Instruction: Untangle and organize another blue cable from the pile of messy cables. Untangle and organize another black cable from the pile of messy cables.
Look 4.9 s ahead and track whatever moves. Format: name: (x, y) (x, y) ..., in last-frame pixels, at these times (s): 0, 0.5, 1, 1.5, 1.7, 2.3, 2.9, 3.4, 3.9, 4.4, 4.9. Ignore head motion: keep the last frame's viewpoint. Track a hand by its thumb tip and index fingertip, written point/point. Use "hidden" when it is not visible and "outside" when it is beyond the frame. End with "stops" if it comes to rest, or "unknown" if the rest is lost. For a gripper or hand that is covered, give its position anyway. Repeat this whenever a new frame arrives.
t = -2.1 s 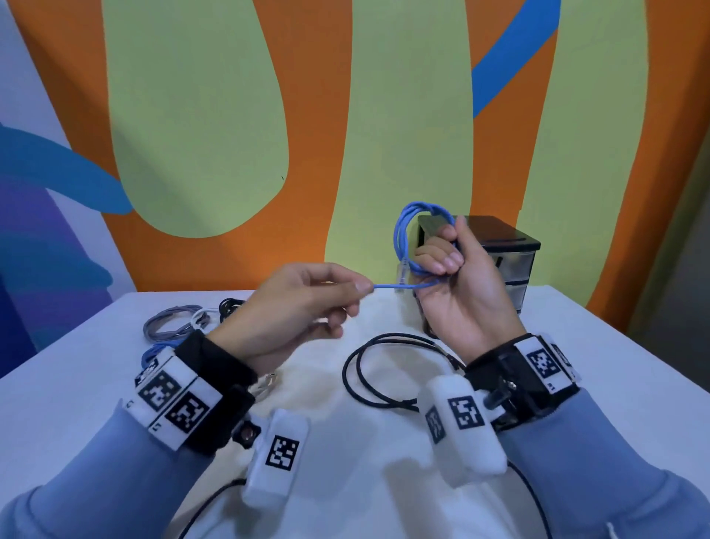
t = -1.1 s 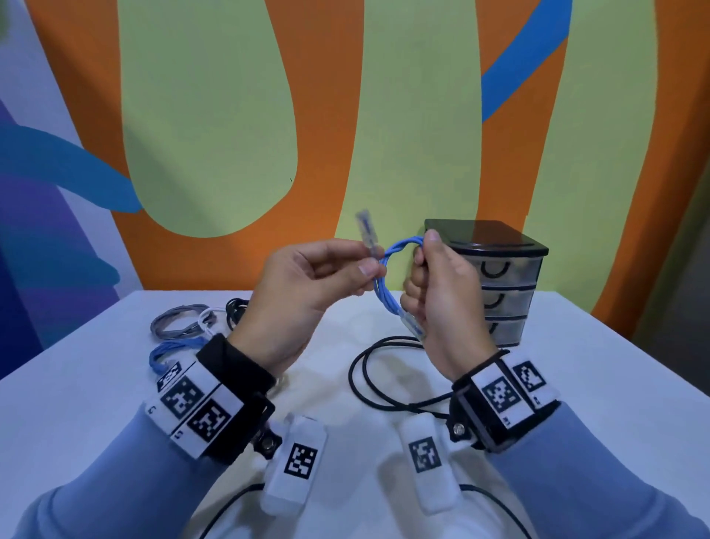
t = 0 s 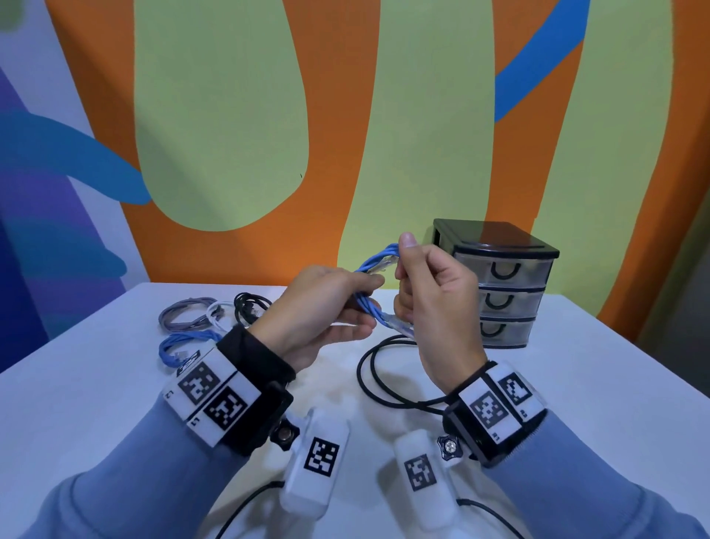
light blue network cable: (383, 287) (395, 288) (347, 294) (302, 354) (315, 347) stops
thick black USB cable: (402, 373) (402, 373) (402, 373) (412, 383) (396, 356) (373, 333) (401, 318) (454, 311) (376, 280) (394, 254) (427, 287)
left hand: (381, 280)/(374, 290) (386, 286)/(360, 254) (330, 271)/(330, 270) (293, 327)/(281, 328) (371, 279)/(366, 284) (396, 270)/(401, 265) (378, 248)/(393, 264) (430, 361)/(457, 342) (316, 203)/(312, 236) (301, 205)/(302, 237) (383, 291)/(378, 313)
right hand: (406, 241)/(405, 287) (421, 248)/(407, 269) (386, 294)/(383, 313) (414, 335)/(411, 338) (396, 291)/(397, 292) (409, 257)/(415, 286) (432, 245)/(423, 273) (477, 209)/(444, 204) (426, 261)/(436, 300) (484, 239)/(493, 256) (478, 228)/(482, 245)

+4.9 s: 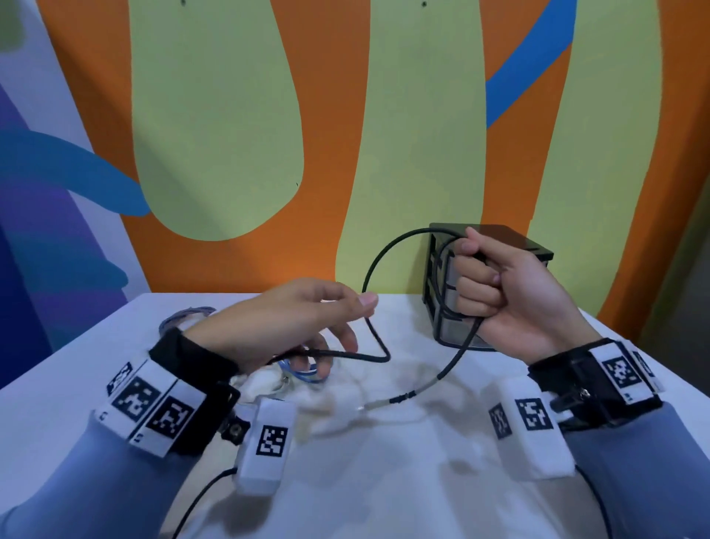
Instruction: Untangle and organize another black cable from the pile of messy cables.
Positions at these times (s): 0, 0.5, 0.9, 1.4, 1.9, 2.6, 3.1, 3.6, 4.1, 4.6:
thick black USB cable: (416, 295) (484, 310) (404, 308) (397, 311) (407, 297) (391, 301) (402, 282) (398, 268) (376, 291) (379, 285)
left hand: (375, 299)/(372, 320) (460, 400)/(453, 420) (343, 245)/(342, 260) (365, 290)/(378, 296) (401, 311)/(404, 283) (390, 300)/(408, 287) (341, 261)/(363, 258) (359, 267)/(361, 277) (379, 303)/(391, 300) (344, 256)/(363, 259)
right hand: (469, 233)/(473, 251) (498, 228)/(456, 219) (399, 276)/(375, 309) (409, 258)/(420, 286) (425, 250)/(420, 282) (409, 259)/(394, 305) (434, 250)/(422, 286) (430, 251)/(421, 280) (403, 261)/(400, 301) (404, 277)/(398, 297)

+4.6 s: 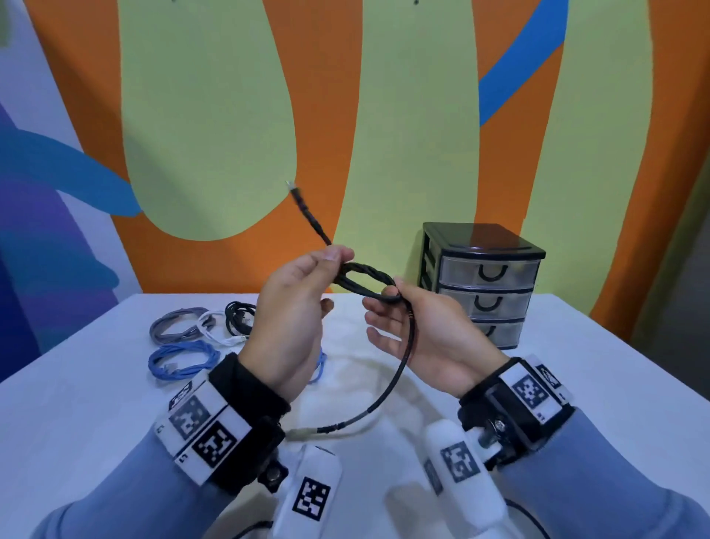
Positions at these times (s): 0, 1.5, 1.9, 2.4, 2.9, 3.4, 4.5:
thick black USB cable: (368, 284) (378, 313) (372, 317) (370, 294) (354, 288) (378, 287) (378, 294)
left hand: (334, 256)/(353, 259) (400, 342)/(397, 330) (391, 319)/(377, 303) (362, 286)/(342, 266) (338, 255)/(327, 248) (358, 297)/(348, 277) (380, 298)/(364, 254)
right hand: (396, 277)/(389, 297) (386, 266)/(357, 264) (386, 267)/(372, 266) (394, 259)/(391, 282) (383, 271)/(363, 260) (404, 262)/(377, 258) (398, 260)/(369, 260)

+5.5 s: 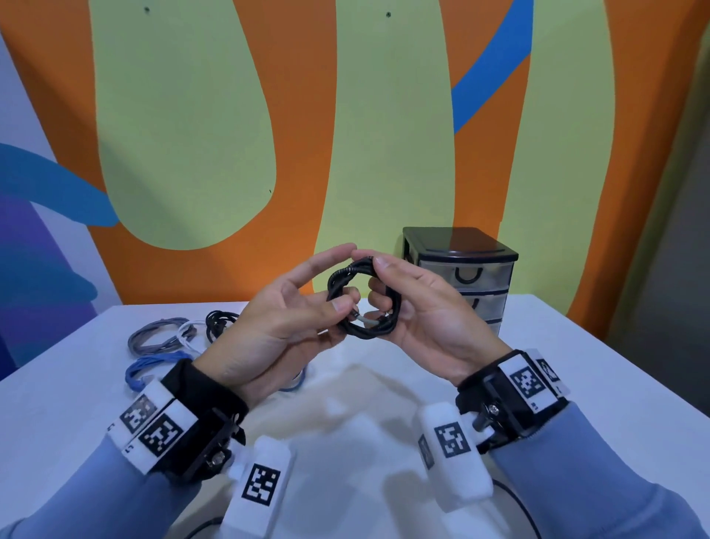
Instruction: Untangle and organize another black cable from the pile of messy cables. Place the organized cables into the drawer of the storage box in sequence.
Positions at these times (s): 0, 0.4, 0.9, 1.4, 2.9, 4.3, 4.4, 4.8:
thick black USB cable: (364, 298) (360, 307) (359, 302) (367, 305) (358, 306) (339, 373) (340, 375) (342, 383)
left hand: (350, 304)/(356, 251) (375, 334)/(380, 324) (286, 274)/(331, 288) (329, 310)/(344, 299) (349, 309)/(340, 276) (342, 347)/(342, 347) (345, 351)/(346, 349) (385, 327)/(386, 296)
right hand: (378, 265)/(350, 260) (369, 270)/(350, 272) (375, 284)/(366, 267) (371, 272)/(352, 277) (370, 268)/(350, 270) (424, 257)/(421, 255) (449, 242)/(447, 238) (476, 257)/(453, 248)

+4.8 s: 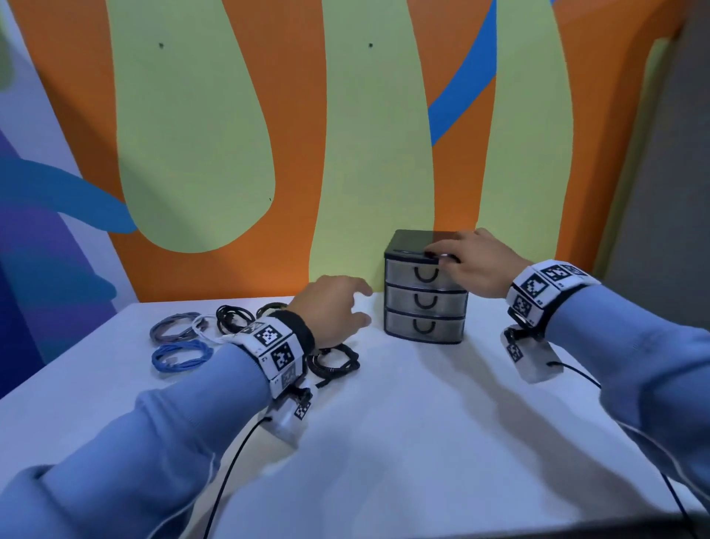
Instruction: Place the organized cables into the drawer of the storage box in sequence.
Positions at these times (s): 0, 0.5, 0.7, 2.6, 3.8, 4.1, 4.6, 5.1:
thick black USB cable: (334, 361) hidden hidden hidden hidden (399, 291) stops
translucent top drawer: (425, 275) (425, 275) (414, 279) (400, 318) stops
left hand: (369, 315)/(370, 289) (397, 320)/(407, 292) (393, 317)/(405, 289) unknown
right hand: (445, 255)/(428, 247) (442, 256)/(417, 253) (440, 258)/(421, 261) unknown

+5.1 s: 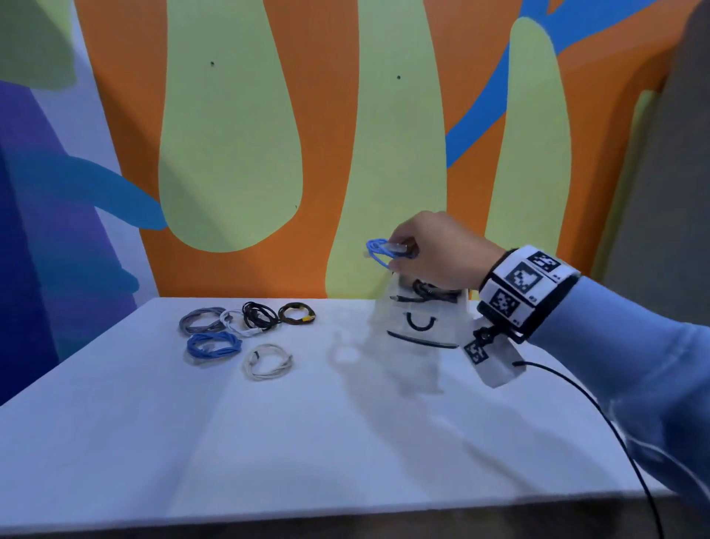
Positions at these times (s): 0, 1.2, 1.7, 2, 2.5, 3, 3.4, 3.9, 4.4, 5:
coiled white cable: (267, 361) hidden hidden hidden (456, 288) hidden hidden hidden hidden hidden
translucent top drawer: (422, 315) (422, 315) (422, 315) (422, 315) (443, 318) (439, 298) (438, 283) (429, 282) (429, 282) hidden
translucent middle drawer: hidden hidden hidden hidden hidden hidden (440, 306) (432, 314) (425, 353) (421, 348)

